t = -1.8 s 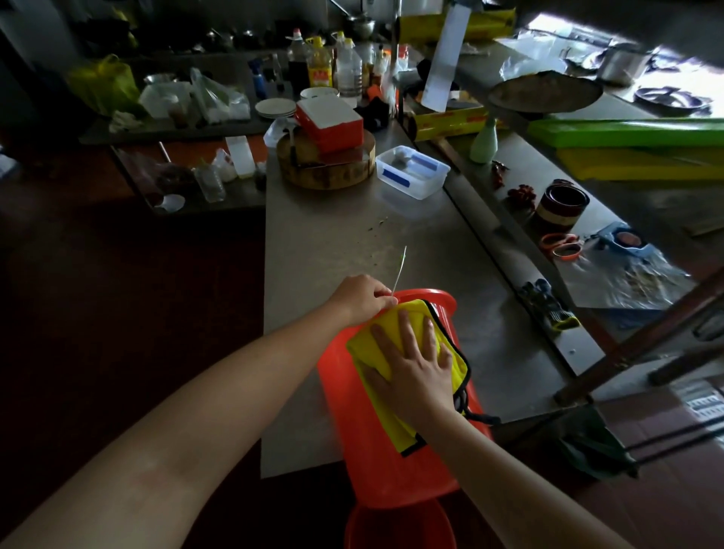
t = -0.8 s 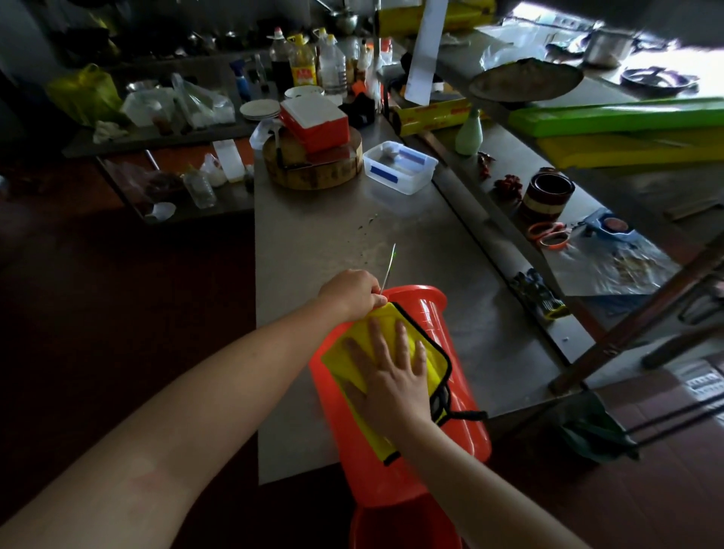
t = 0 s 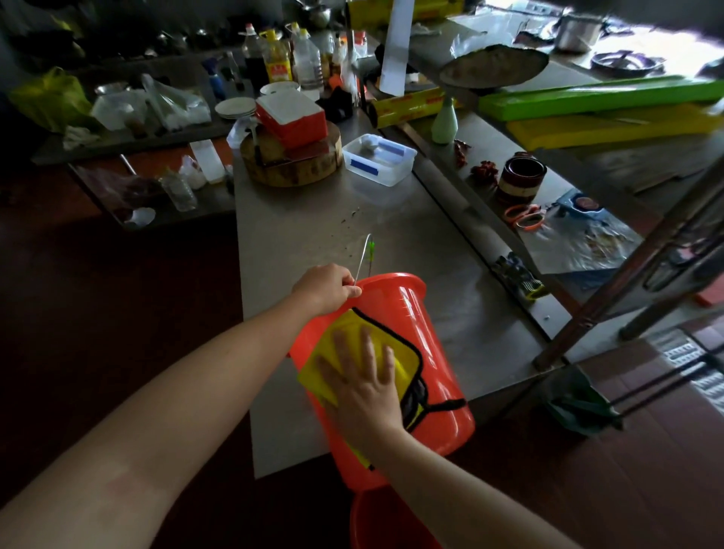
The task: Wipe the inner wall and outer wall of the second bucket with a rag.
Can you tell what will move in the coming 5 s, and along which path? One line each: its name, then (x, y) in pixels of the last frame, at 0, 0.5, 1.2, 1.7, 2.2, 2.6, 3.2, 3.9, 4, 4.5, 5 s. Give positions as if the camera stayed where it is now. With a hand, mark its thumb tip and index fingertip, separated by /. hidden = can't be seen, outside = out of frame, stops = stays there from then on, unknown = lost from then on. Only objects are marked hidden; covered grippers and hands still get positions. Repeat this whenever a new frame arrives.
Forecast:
red plastic bucket: (382, 377) (380, 376) (373, 373) (374, 373) (373, 377) (378, 379) (380, 383) (376, 382) (374, 382) (372, 379) (368, 379)
yellow rag with black trim: (362, 376) (439, 359) (410, 391) (396, 420) (440, 429) (395, 414) (371, 365) (399, 379) (391, 359) (423, 414) (419, 408)
right hand: (325, 397)/(323, 355) (420, 332)/(435, 312) (380, 390)/(398, 348) (354, 438)/(364, 390) (411, 425)/(432, 381) (351, 426)/(357, 380) (330, 375)/(339, 334) (356, 372)/(373, 329) (348, 348)/(366, 308) (386, 412)/(401, 367) (380, 398)/(396, 353)

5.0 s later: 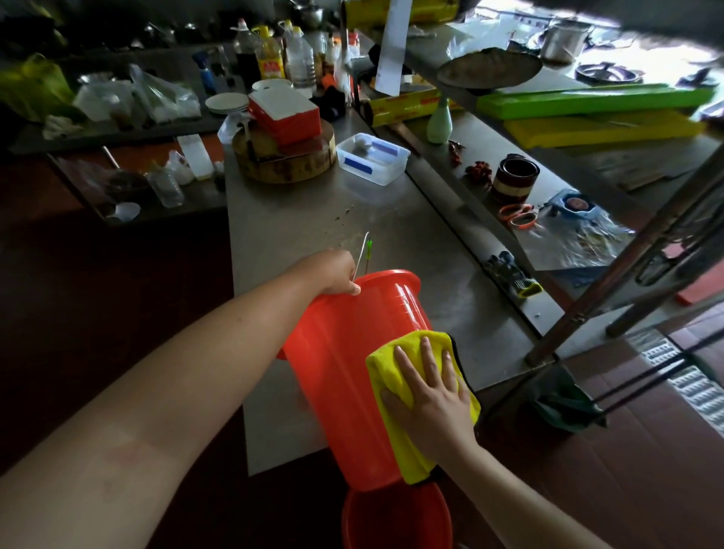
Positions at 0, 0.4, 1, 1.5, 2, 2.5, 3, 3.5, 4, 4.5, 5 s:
red plastic bucket: (368, 371) (360, 375) (364, 381) (359, 383) (343, 386) (341, 390) (341, 383) (358, 378) (372, 371) (316, 323) (308, 353)
yellow rag with black trim: (421, 398) (388, 331) (415, 411) (400, 400) (381, 378) (396, 431) (405, 422) (428, 417) (403, 321) (327, 262) (286, 287)
left hand: (358, 290)/(343, 286) (344, 293)/(327, 291) (345, 295)/(352, 269) (341, 285)/(344, 285) (309, 294)/(315, 286) (306, 318)/(303, 292) (370, 486)/(344, 409) (372, 489)/(349, 411) (359, 372)/(313, 320) (291, 283)/(270, 285) (263, 325)/(267, 349)
right hand: (381, 388)/(397, 344) (349, 324)/(365, 288) (382, 410)/(397, 361) (363, 393)/(381, 347) (343, 377)/(361, 332) (361, 427)/(378, 375) (375, 419)/(388, 369) (408, 416)/(408, 369) (371, 318)/(364, 272) (298, 281)/(294, 247) (257, 316)/(253, 289)

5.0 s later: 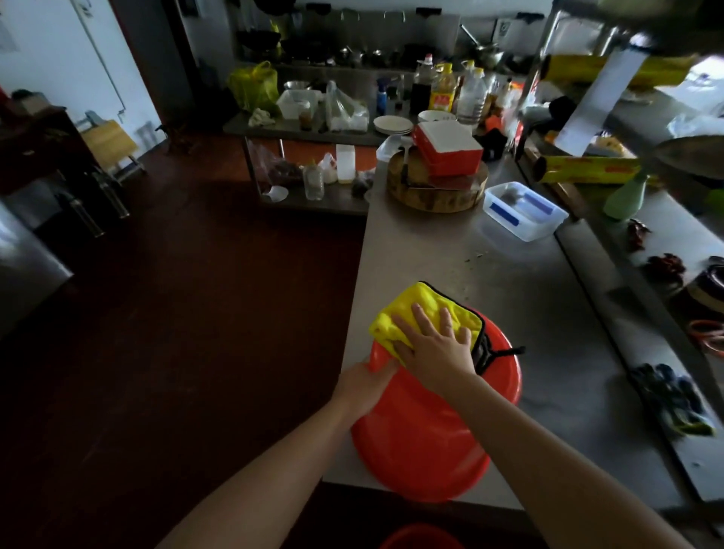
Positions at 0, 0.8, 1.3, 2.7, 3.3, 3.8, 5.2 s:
red plastic bucket: (436, 402) (463, 422) (459, 419) (464, 425) (469, 423) (477, 426) (478, 428)
yellow rag with black trim: (430, 326) (471, 369) (495, 371) (508, 388) (524, 390) (483, 390) (517, 426)
left hand: (402, 356)/(394, 379) (437, 433)/(407, 376) (446, 453)/(411, 385) (459, 460)/(418, 394) (462, 461)/(422, 396) stops
right hand: (396, 343)/(398, 315) (413, 358)/(423, 325) (444, 344)/(462, 319) (454, 359)/(474, 331) (489, 365)/(502, 338) (444, 375)/(450, 342) (477, 413)/(478, 375)

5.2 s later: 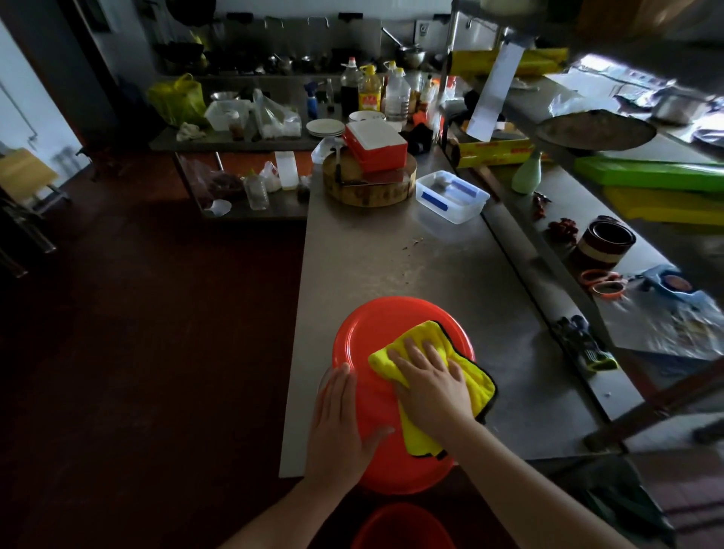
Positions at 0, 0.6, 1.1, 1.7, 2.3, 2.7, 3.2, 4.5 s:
yellow rag with black trim: (433, 383) (435, 404) (415, 380) (405, 360) (417, 352) (423, 363) (427, 370) (431, 340)
right hand: (398, 377)/(398, 345) (400, 404)/(394, 370) (386, 380)/(364, 352) (361, 363)/(355, 351) (378, 343)/(368, 328) (387, 364)/(374, 341) (387, 357)/(379, 338) (390, 330)/(386, 317)

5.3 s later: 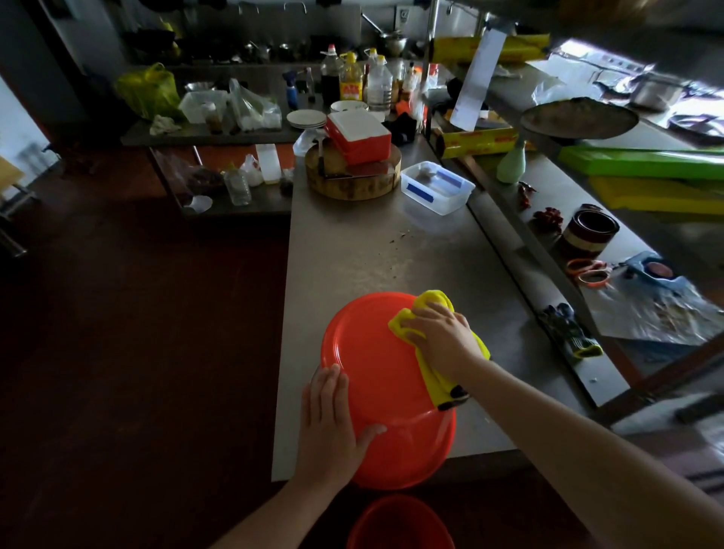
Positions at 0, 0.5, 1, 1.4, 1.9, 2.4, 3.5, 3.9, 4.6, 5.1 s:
yellow rag with black trim: (440, 344) (448, 385) (402, 386) (397, 337) (450, 368) (433, 410) (392, 324) (436, 340) (441, 420) (408, 441)
left hand: (383, 422)/(339, 376) (385, 424)/(340, 377) (378, 419)/(341, 374) (383, 425)/(342, 375) (383, 423)/(340, 374) (385, 422)/(335, 373) (382, 424)/(343, 384) (382, 424)/(341, 384) (383, 428)/(341, 388) (321, 404)/(317, 363)
right hand: (406, 332)/(401, 323) (423, 379)/(417, 365) (359, 381)/(352, 370) (359, 323)/(354, 315) (428, 357)/(421, 347) (404, 411)/(390, 390) (368, 297)/(353, 292) (421, 309)/(407, 301) (439, 401)/(429, 379) (392, 446)/(370, 414)

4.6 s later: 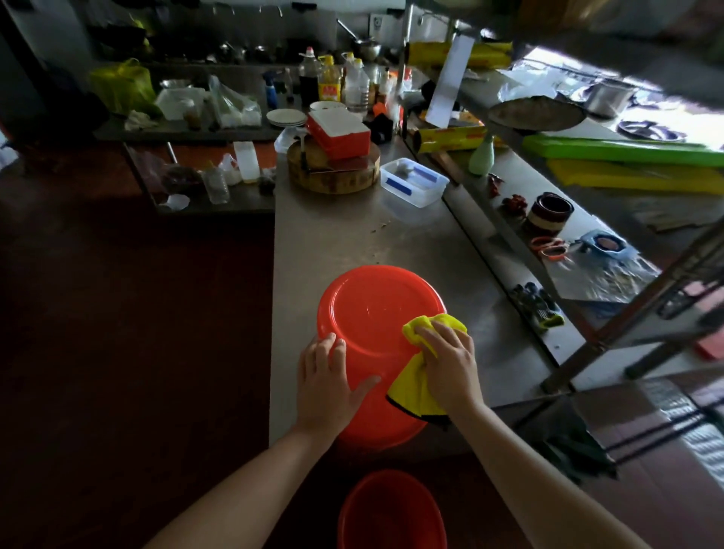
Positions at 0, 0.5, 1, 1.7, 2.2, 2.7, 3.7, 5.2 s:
yellow rag with black trim: (428, 366) (395, 384) (345, 345) (341, 330) (410, 316) (562, 321) (529, 314) (504, 369)
left hand: (377, 374)/(337, 345) (321, 355)/(316, 322) (309, 338)/(312, 318) (324, 290)/(320, 293) (375, 269)/(377, 260) (499, 300)/(486, 278) (485, 323)/(491, 314) (383, 300)/(337, 267)
right hand: (425, 350)/(416, 331) (385, 391)/(365, 362) (338, 333)/(319, 317) (362, 296)/(356, 279) (428, 298)/(444, 300) (545, 301)/(534, 285) (538, 322)/(526, 311) (403, 301)/(416, 264)

